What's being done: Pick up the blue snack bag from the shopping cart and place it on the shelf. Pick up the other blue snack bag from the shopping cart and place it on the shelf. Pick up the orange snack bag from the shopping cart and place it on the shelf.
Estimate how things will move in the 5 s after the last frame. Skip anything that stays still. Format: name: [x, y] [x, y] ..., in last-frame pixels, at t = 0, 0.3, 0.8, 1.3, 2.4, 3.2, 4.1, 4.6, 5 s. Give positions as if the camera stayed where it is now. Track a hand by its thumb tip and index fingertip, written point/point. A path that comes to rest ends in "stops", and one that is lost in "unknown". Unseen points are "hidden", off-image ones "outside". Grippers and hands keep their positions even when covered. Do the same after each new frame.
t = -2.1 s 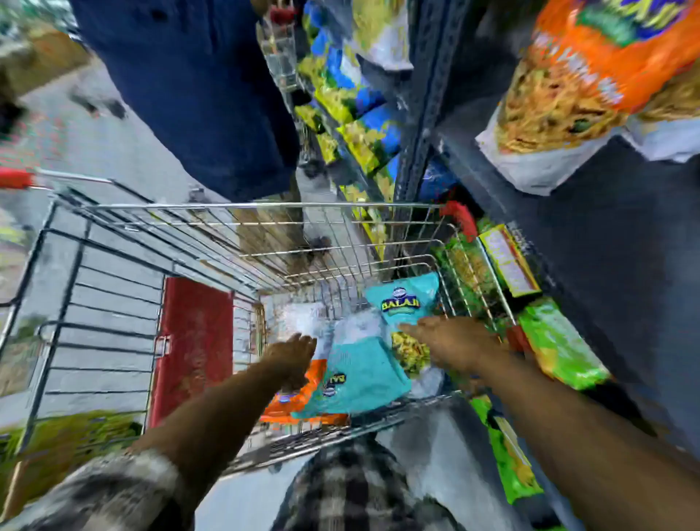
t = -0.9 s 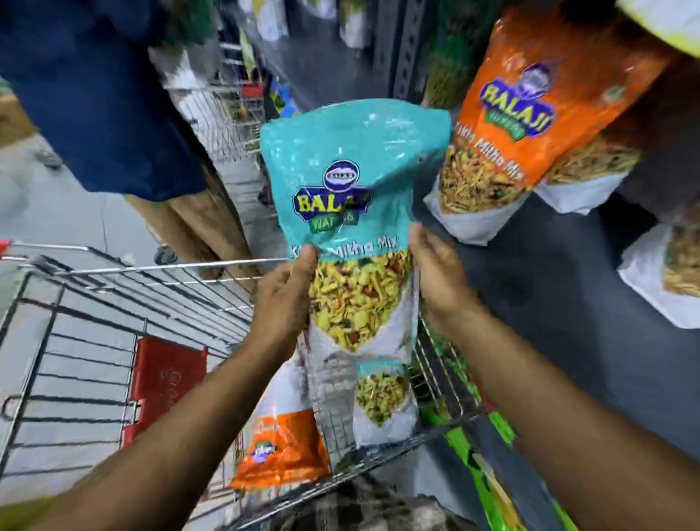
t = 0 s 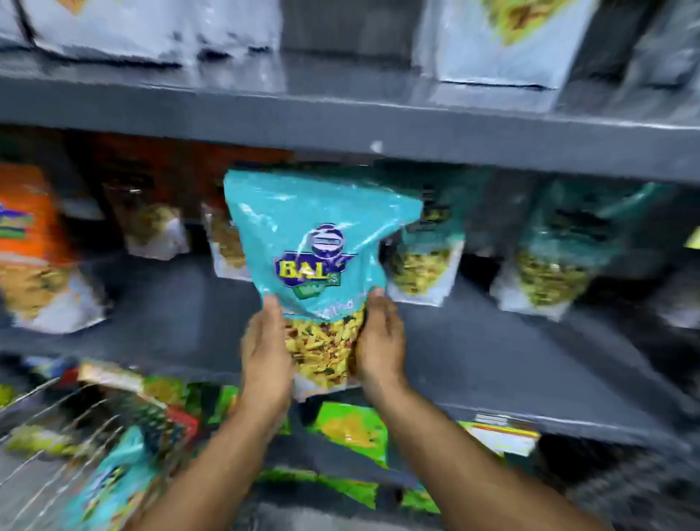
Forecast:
blue Balaji snack bag: [319, 280] [562, 304] [619, 311] hidden hidden hidden [623, 318] hidden hidden
blue Balaji snack bag: [115, 485] [115, 485] [115, 485] [115, 485] [90, 509] [50, 351] [474, 290] hidden hidden
left hand: [286, 293]/[322, 300] [495, 313]/[500, 320] [522, 322]/[524, 320] outside [100, 526]/[100, 529] [60, 411]/[58, 389] [458, 337]/[442, 321] [87, 431]/[86, 418] outside
right hand: [392, 295]/[366, 305] [610, 332]/[578, 326] [681, 348]/[661, 337] [220, 400]/[226, 385] [124, 481]/[152, 456] [136, 367]/[132, 360] [507, 312]/[484, 312] [312, 422]/[321, 388] [48, 523]/[41, 498]

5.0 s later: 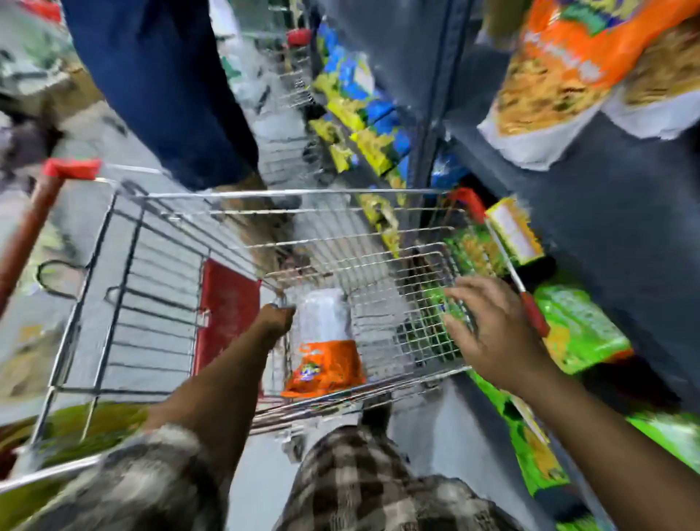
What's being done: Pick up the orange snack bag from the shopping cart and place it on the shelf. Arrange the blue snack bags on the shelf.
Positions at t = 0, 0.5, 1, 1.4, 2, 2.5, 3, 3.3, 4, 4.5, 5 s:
orange Balaji snack bag: [325, 346] [330, 352] [328, 332] [411, 270] outside outside outside outside outside outside outside
left hand: [291, 311]/[289, 318] [322, 334]/[307, 347] [332, 301]/[314, 307] [398, 221]/[403, 231] outside outside outside [688, 272]/[682, 196] [685, 282]/[674, 172] outside outside
right hand: [439, 315]/[439, 291] [371, 319]/[372, 302] [387, 323]/[371, 292] [509, 276]/[511, 257] outside outside outside outside outside unknown

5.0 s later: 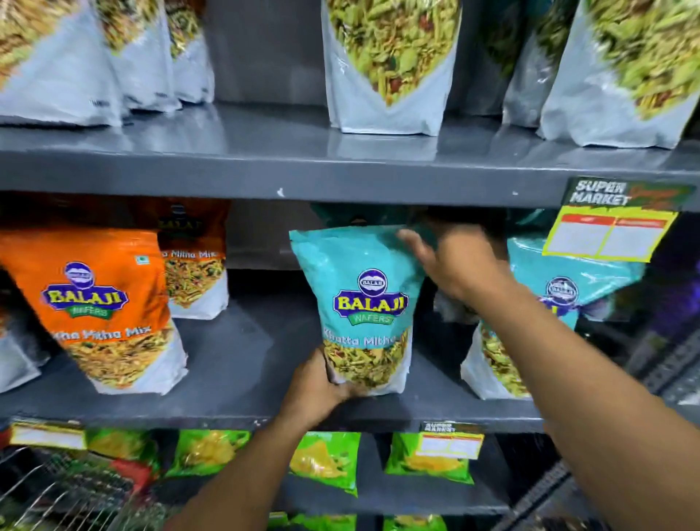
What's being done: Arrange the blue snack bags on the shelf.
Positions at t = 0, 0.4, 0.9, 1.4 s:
blue Balaji snack bag: [545, 307] [545, 307] [532, 322] [533, 320]
left hand: [369, 391]/[344, 358] [376, 394]/[335, 350] [520, 403]/[492, 345] [522, 400]/[492, 341]
right hand: [405, 228]/[422, 227] [452, 230]/[467, 217] [537, 244]/[532, 224] [606, 255]/[617, 245]

